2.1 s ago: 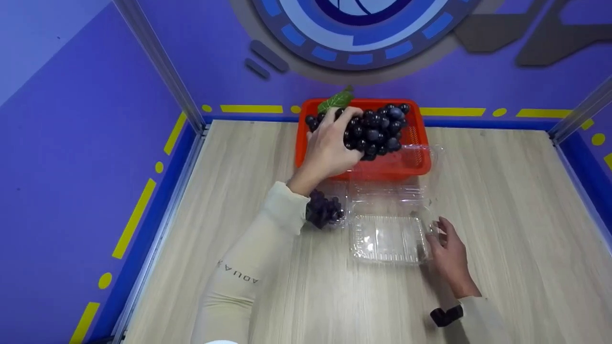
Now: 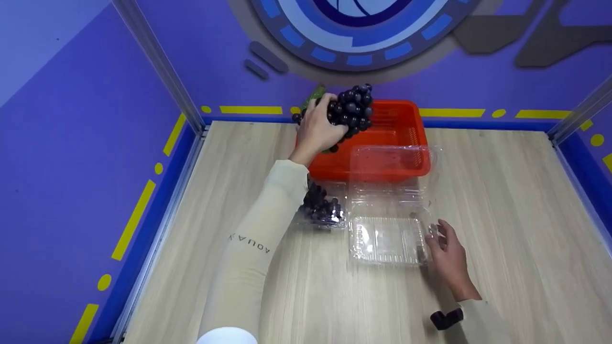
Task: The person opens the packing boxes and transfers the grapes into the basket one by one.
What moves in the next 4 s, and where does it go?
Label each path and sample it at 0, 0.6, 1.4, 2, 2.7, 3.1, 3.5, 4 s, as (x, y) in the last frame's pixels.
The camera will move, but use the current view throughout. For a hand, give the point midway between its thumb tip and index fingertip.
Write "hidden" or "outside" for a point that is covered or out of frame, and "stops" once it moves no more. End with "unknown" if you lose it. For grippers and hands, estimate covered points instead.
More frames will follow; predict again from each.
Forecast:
large black grape bunch with green leaves: (339, 115) (339, 119) (340, 127) (333, 132) (336, 135) (335, 138) stops
left hand: (346, 117) (344, 121) (344, 128) (336, 133) (339, 137) stops

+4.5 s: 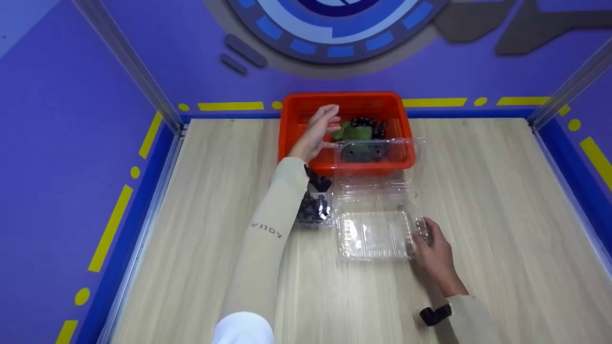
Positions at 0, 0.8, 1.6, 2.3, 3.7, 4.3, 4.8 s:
clear plastic clamshell box: (311, 204) (311, 204) (311, 204) (311, 204) (301, 204) stops
left hand: (341, 112) (338, 115) (329, 121) (312, 138) (308, 208) stops
right hand: (421, 227) (421, 227) (421, 224) (424, 229) (426, 228) (430, 226) (434, 223)

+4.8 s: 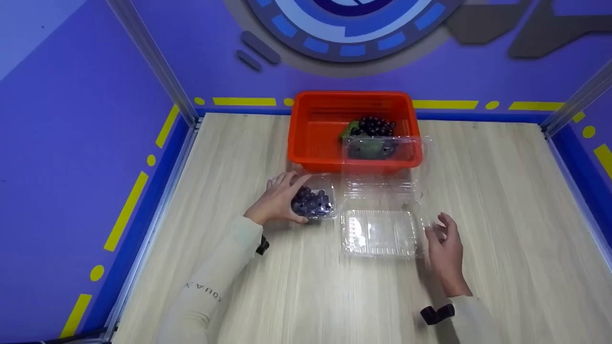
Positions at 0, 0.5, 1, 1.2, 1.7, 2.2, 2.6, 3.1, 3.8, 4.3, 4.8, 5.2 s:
small dark purple grape bunch: (309, 202) (311, 198) (316, 196) (316, 197) (323, 201) (339, 206) (350, 208) (358, 211) (361, 214) stops
clear plastic clamshell box: (304, 197) (305, 193) (311, 192) (312, 192) (320, 196) (338, 201) (348, 204) (356, 207) (359, 210) stops
left hand: (312, 201) (315, 198) (321, 197) (321, 197) (328, 202) (343, 207) (353, 209) (357, 213) stops
right hand: (437, 223) (427, 219) (421, 214) (412, 212) (385, 219) (374, 221) (375, 220) (377, 218) (382, 220) stops

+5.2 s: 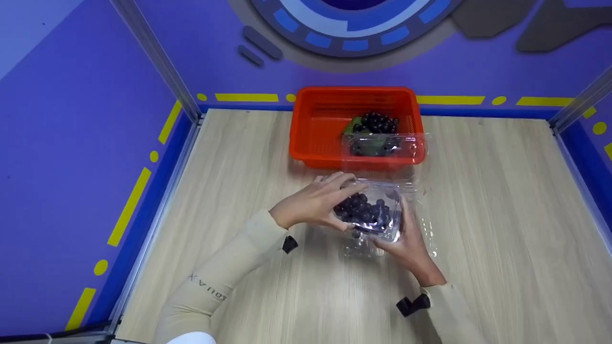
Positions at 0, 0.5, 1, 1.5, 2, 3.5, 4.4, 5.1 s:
small dark purple grape bunch: (363, 211) (363, 212) (358, 212) (339, 212) (312, 209) (309, 205) stops
clear plastic clamshell box: (362, 207) (362, 207) (357, 207) (338, 208) (307, 205) (303, 203) stops
left hand: (362, 211) (362, 211) (358, 211) (341, 210) (313, 206) (308, 206) (324, 210) (326, 206)
right hand: (384, 216) (385, 218) (379, 218) (370, 220) (368, 218) (329, 213) stops

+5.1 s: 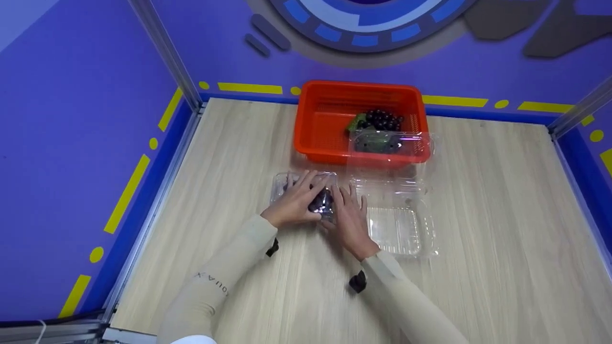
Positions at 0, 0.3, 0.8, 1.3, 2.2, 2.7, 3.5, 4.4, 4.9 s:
left hand: (330, 200) (329, 201) (329, 201) (327, 197) (329, 195) (328, 198) (328, 177) (322, 204) (327, 209)
right hand: (329, 207) (328, 208) (330, 206) (330, 202) (329, 200) (332, 200) (341, 198) (333, 227) (331, 230)

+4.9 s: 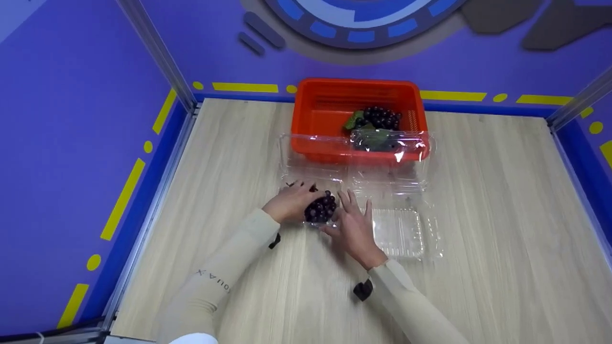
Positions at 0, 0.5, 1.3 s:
small dark purple grape bunch: (317, 205) (318, 206) (331, 107)
left hand: (326, 210) (323, 207) (329, 106)

